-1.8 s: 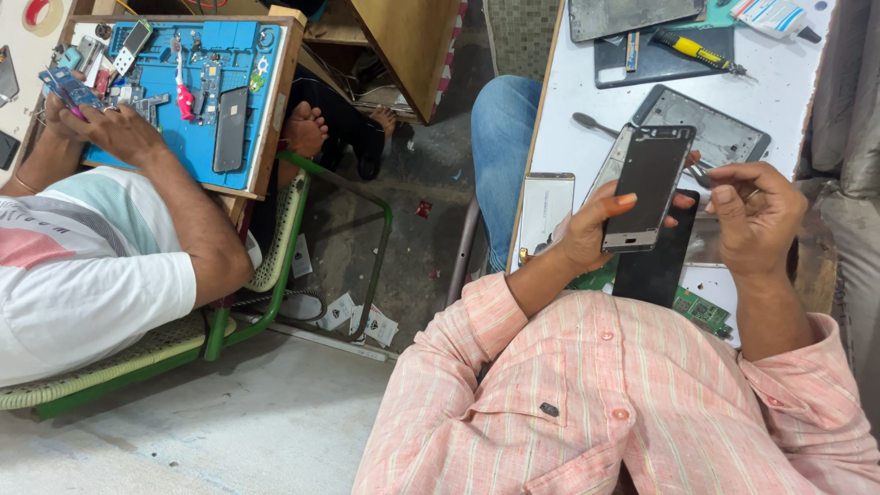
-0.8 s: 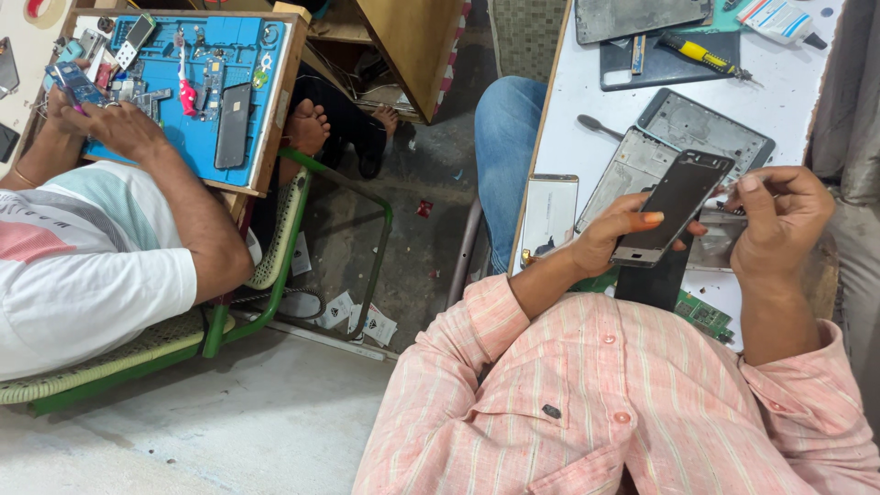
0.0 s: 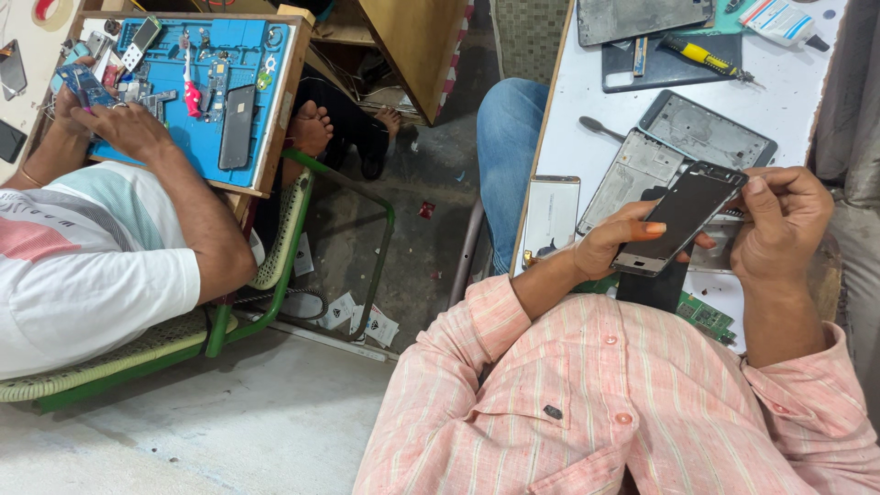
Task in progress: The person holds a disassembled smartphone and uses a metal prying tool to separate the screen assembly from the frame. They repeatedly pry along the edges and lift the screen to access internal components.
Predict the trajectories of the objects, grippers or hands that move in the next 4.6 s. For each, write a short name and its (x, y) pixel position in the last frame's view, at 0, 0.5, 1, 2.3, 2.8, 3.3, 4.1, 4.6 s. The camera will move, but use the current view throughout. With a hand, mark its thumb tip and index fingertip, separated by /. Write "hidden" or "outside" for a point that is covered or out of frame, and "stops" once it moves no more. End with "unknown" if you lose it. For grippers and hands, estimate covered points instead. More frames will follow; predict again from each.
black and silver smartphone frame: (679, 217) (679, 218) (672, 210) (663, 199) (656, 205) (658, 221) (648, 206) (646, 206)
small metal prying tool: (736, 195) (736, 194) (738, 191) (736, 182) (715, 173) (689, 162) hidden hidden
left hand: (658, 227)/(699, 217) (657, 228)/(701, 212) (649, 217)/(693, 211) (633, 173)/(686, 182) (627, 178)/(681, 188) (628, 189)/(683, 198) (613, 183)/(659, 191) (612, 181)/(657, 191)
right hand: (755, 182)/(752, 196) (760, 186)/(758, 197) (770, 184)/(772, 193) (766, 178)/(768, 179) (755, 176)/(768, 163) (705, 167)/(713, 159) (632, 225)/(639, 230) (612, 244)/(624, 248)

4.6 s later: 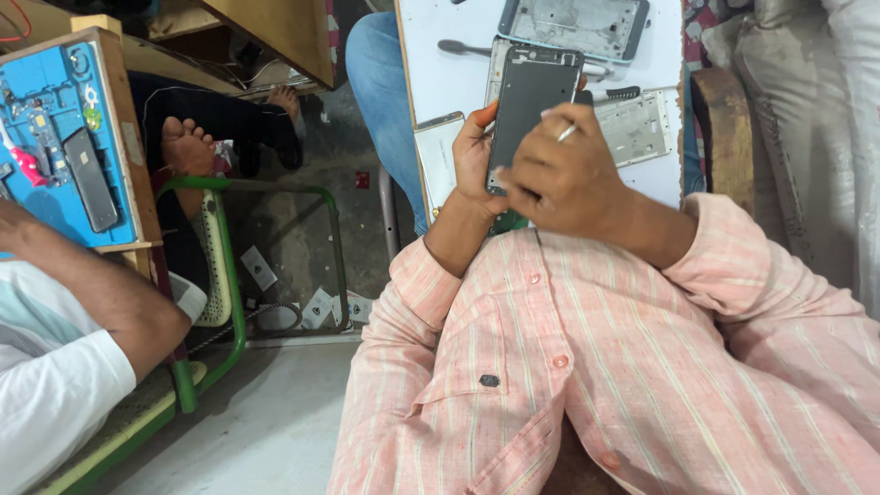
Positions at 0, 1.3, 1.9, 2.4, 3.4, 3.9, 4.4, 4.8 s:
black and silver smartphone frame: (532, 120) (547, 113) stops
left hand: (491, 104)/(536, 100) (513, 102)/(542, 104) (510, 100)/(549, 111) stops

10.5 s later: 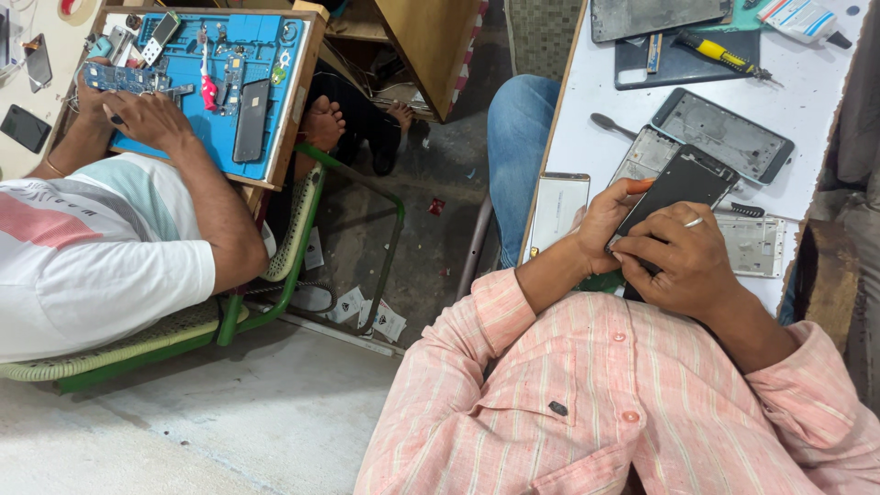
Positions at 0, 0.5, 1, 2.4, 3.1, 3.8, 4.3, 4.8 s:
left hand: (643, 183)/(677, 203) (640, 184)/(675, 203) (643, 184)/(675, 199) (648, 189)/(685, 194) (651, 185)/(706, 201) (651, 186)/(703, 204) (645, 184)/(702, 199) (639, 181)/(692, 193)
right hand: (623, 253)/(621, 248) (620, 253)/(618, 249) (622, 254)/(620, 249) (649, 241)/(650, 237) outside/(709, 491) (697, 470)/(679, 459) (703, 437)/(718, 440) (717, 208)/(729, 201)

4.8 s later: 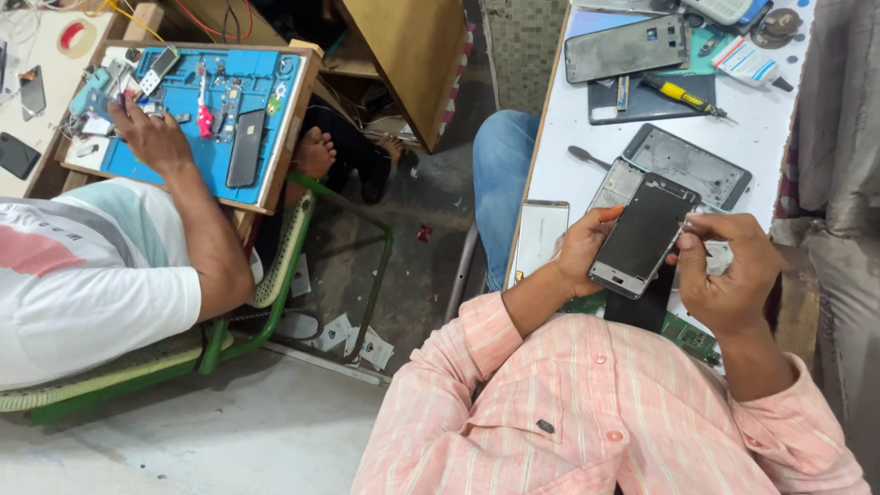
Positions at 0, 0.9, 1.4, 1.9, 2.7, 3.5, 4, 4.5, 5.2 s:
small metal prying tool: (689, 224) (693, 215) (712, 207) (662, 188) (663, 191) hidden hidden hidden (635, 209)
right hand: (685, 232)/(695, 225) (707, 230)/(710, 225) (708, 222)/(725, 208) (673, 191)/(681, 177) (668, 196)/(676, 194) (620, 247)/(626, 255) (608, 254)/(616, 262) (607, 252)/(619, 260) (645, 221)/(655, 220)

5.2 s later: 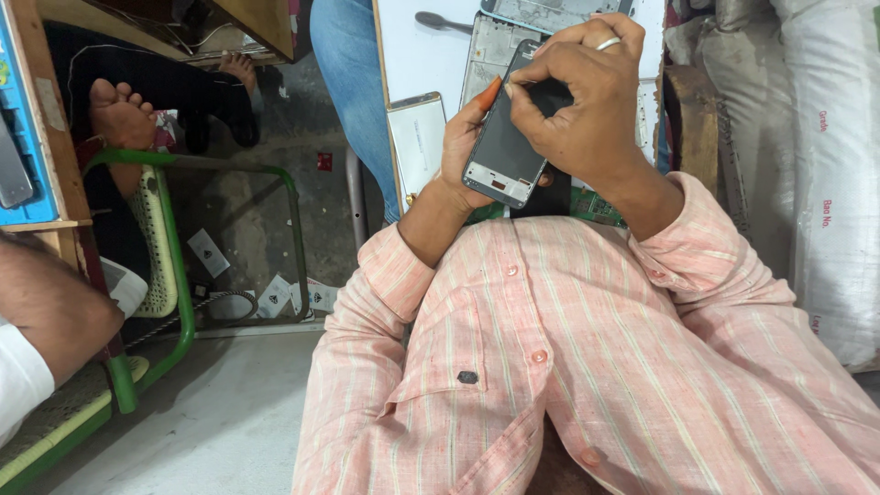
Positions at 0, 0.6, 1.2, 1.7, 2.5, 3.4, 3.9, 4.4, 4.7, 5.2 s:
black and silver smartphone frame: (518, 125) (522, 116) (526, 113) (527, 116) (524, 108) (529, 117) (529, 118) (534, 125) (533, 127) (512, 124)
small metal prying tool: (506, 83) hidden hidden hidden hidden hidden hidden hidden hidden (590, 107)
left hand: (490, 79)/(541, 94) (488, 80)/(529, 85) (490, 75)/(530, 83) (494, 76)/(532, 89) (489, 76)/(540, 85) (498, 78)/(550, 94) (498, 78)/(540, 88) (506, 83)/(539, 105) (496, 82)/(541, 85) (470, 78)/(565, 81)
right hand: (521, 95)/(530, 90) (491, 137)/(504, 143) (476, 184)/(484, 187) (486, 180)/(492, 185) (484, 163)/(494, 161) (484, 179)/(492, 174) (485, 169)/(497, 173) (498, 193)/(498, 197) (513, 181)/(526, 177) (601, 114)/(625, 103)

